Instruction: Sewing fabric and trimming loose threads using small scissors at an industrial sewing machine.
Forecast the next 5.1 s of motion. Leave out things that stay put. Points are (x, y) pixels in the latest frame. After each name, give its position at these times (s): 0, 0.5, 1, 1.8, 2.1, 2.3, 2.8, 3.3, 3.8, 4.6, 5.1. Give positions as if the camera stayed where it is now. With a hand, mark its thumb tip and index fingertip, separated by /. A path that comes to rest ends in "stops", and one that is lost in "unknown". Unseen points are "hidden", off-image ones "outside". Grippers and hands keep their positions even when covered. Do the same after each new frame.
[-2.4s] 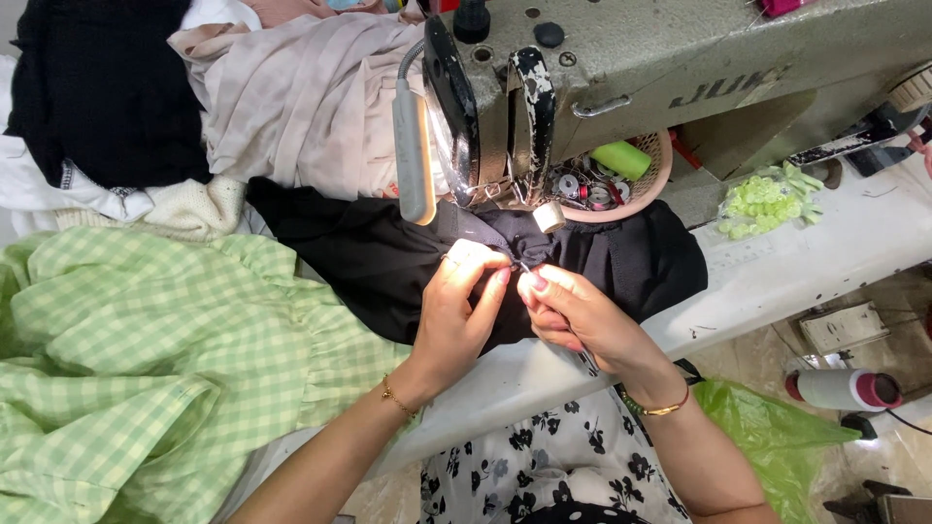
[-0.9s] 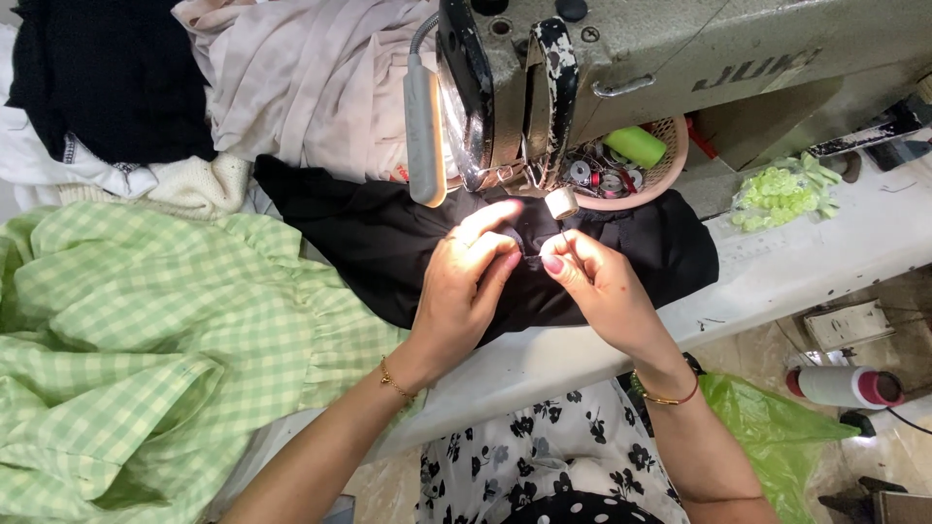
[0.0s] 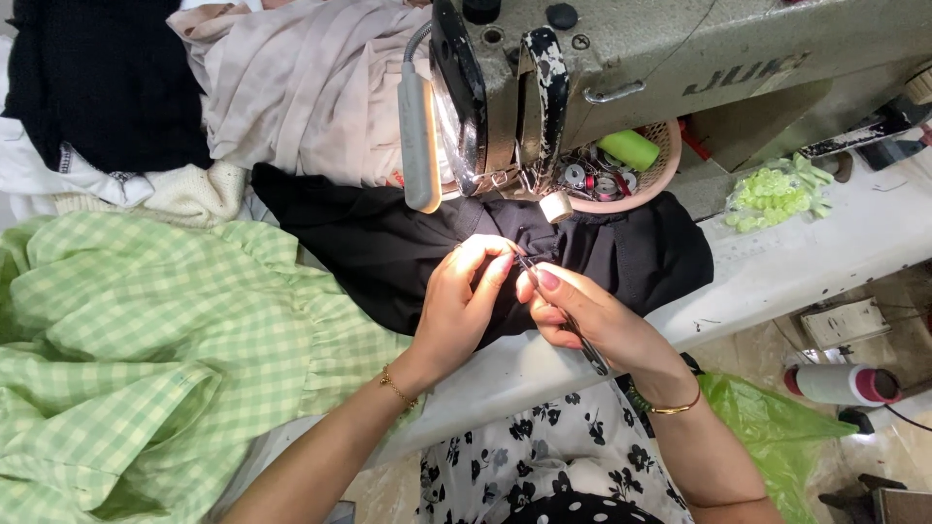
small metal thread scissors: (565, 313) (568, 314) (568, 311) (563, 277) (563, 283) (574, 263) (569, 288) (565, 313) stops
left hand: (504, 260)/(509, 256) (508, 262)/(510, 257) (512, 266)/(514, 256) (516, 273)/(509, 266) (519, 279)/(518, 267) (518, 278)/(518, 270) (506, 265)/(505, 254) (504, 268)/(511, 257) (506, 267)/(509, 259) (515, 275)/(518, 265) (518, 282)/(522, 271)
right hand: (542, 275)/(526, 305) (541, 274)/(526, 303) (536, 279)/(539, 299) (534, 265)/(538, 261) (536, 272)/(549, 272) (547, 253)/(558, 257) (564, 278)/(546, 282) (542, 278)/(527, 305) (542, 281)/(528, 307) (539, 285)/(540, 306) (541, 280)/(543, 308)

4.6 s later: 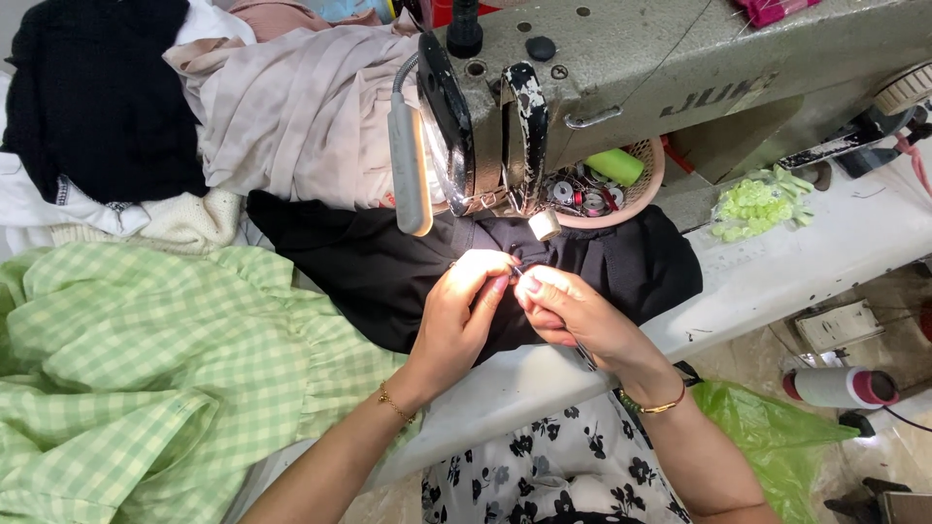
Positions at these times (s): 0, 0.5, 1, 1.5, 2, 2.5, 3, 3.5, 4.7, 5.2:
small metal thread scissors: (556, 317) (557, 318) (579, 317) (547, 287) (557, 267) (553, 271) (547, 297) (542, 276) (551, 333) (557, 334)
left hand: (503, 280)/(506, 271) (506, 287)/(509, 277) (496, 277)/(498, 268) (499, 286)/(494, 271) (492, 283)/(489, 272) (506, 289)/(500, 278) (500, 292)/(494, 281) (498, 286)/(497, 288) (501, 286)/(501, 285) (507, 300)/(507, 289)
right hand: (528, 289)/(530, 310) (530, 285)/(533, 312) (546, 284)/(535, 288) (517, 274)/(519, 270) (533, 264)/(540, 274) (534, 277)/(533, 287) (520, 294)/(514, 272) (523, 286)/(515, 283) (537, 291)/(522, 319) (531, 291)/(535, 321)

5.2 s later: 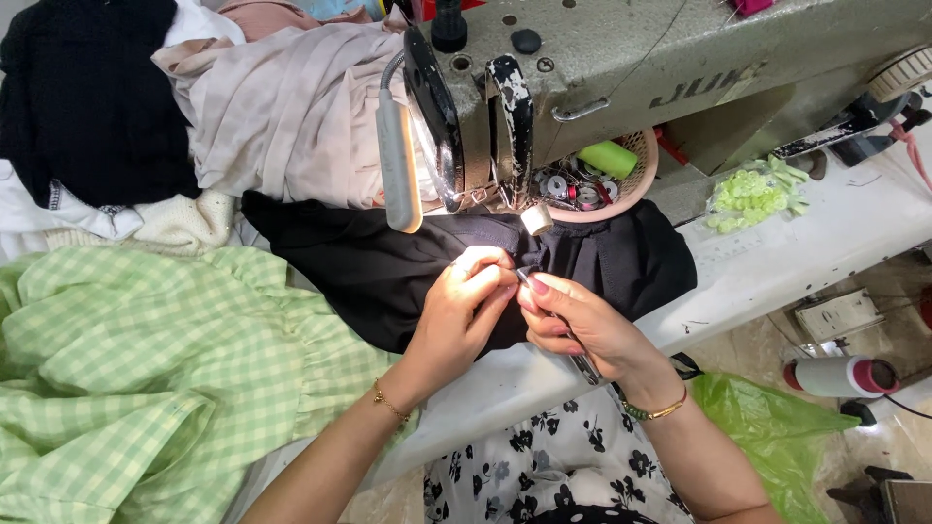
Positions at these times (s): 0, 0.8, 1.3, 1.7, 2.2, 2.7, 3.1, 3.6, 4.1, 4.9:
small metal thread scissors: (561, 326) (555, 271) (554, 280) (558, 265) (569, 333) (551, 324) (554, 324) (555, 324) (560, 285) (549, 285)
left hand: (510, 292)/(510, 282) (476, 264)/(472, 259) (502, 279)/(501, 267) (499, 282)/(496, 271) (495, 272)/(495, 270) (495, 273)/(500, 267) (500, 281)/(504, 270) (502, 286)/(505, 277) (499, 281)/(497, 273) (505, 283)/(493, 273)
right hand: (534, 283)/(538, 314) (534, 269)/(540, 279) (526, 276)/(529, 281) (532, 263)/(537, 275) (550, 285)/(524, 298) (525, 288)/(514, 313) (528, 286)/(519, 314) (525, 289)/(531, 314) (534, 290)/(525, 275) (521, 281)/(518, 276)

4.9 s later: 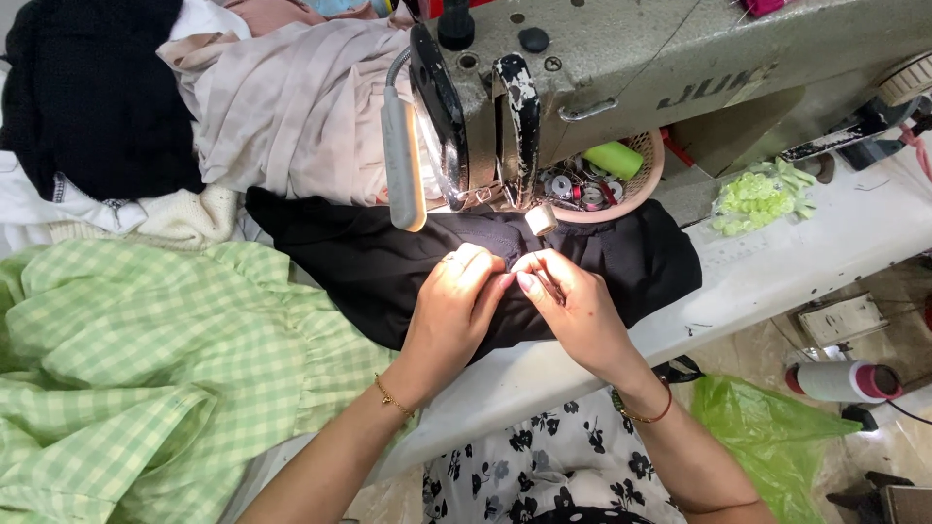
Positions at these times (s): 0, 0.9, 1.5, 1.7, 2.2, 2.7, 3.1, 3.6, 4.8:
small metal thread scissors: (552, 282) (565, 273) (550, 329) (549, 327) (551, 327) (554, 326) (552, 327) (553, 325) (559, 334)
right hand: (524, 278)/(521, 273) (548, 279)/(537, 282) (530, 286)/(510, 311) (530, 286)/(510, 311) (533, 284)/(516, 312) (530, 284)/(515, 314) (529, 287)/(513, 317) (531, 289)/(516, 316) (534, 286)/(529, 320)

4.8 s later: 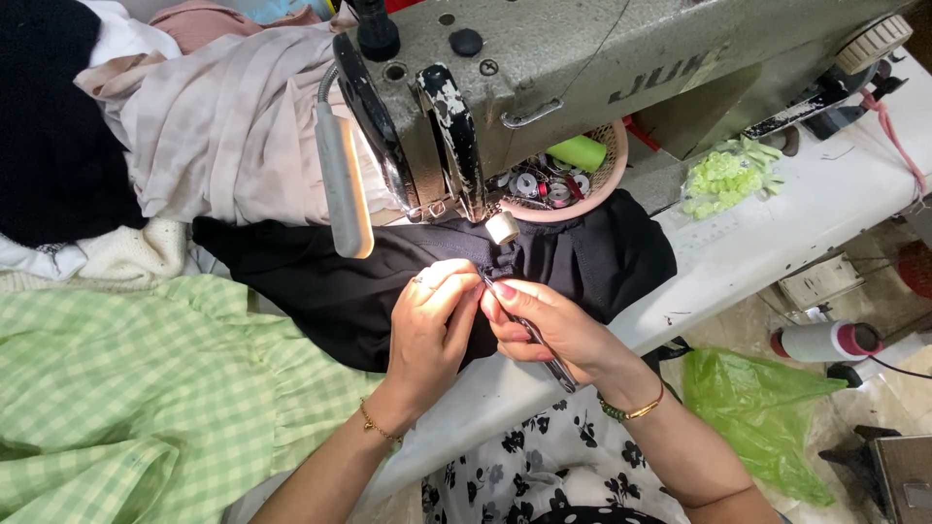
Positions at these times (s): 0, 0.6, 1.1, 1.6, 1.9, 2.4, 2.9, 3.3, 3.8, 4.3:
small metal thread scissors: (530, 333) (528, 332) (535, 332) (531, 332) (529, 291) (514, 289) (520, 267) (541, 284) (522, 340) (523, 336)
right hand: (501, 287)/(499, 321) (499, 292)/(505, 325) (501, 290)/(507, 321) (504, 293)/(508, 328) (489, 292)/(493, 261) (485, 285)/(488, 272) (490, 263)/(495, 266) (526, 284)/(502, 279) (507, 301)/(495, 337) (506, 292)/(497, 327)

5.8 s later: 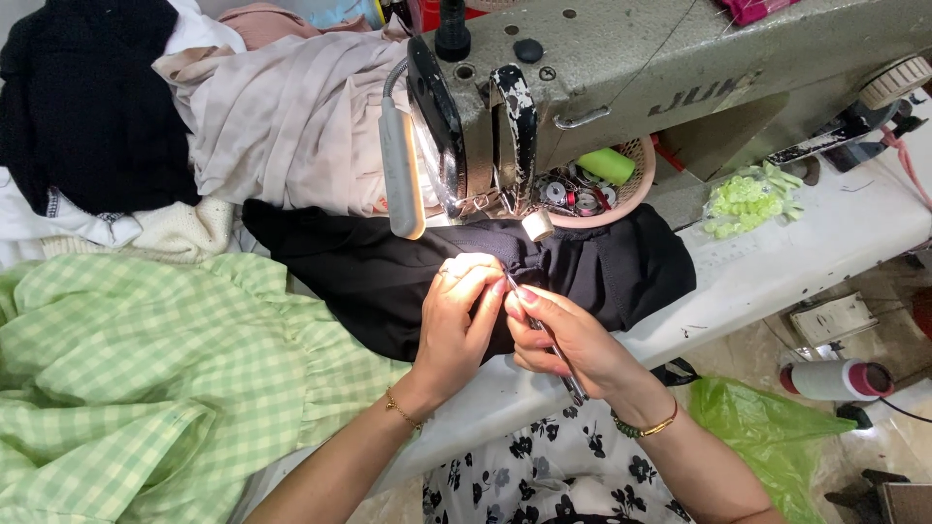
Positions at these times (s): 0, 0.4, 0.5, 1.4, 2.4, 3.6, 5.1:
small metal thread scissors: (545, 336) (550, 334) (549, 334) (541, 292) (545, 337) (543, 326) (541, 330)
right hand: (523, 293)/(524, 324) (527, 289)/(526, 319) (528, 288)/(525, 321) (512, 284)/(518, 284) (527, 302)/(512, 319) stops

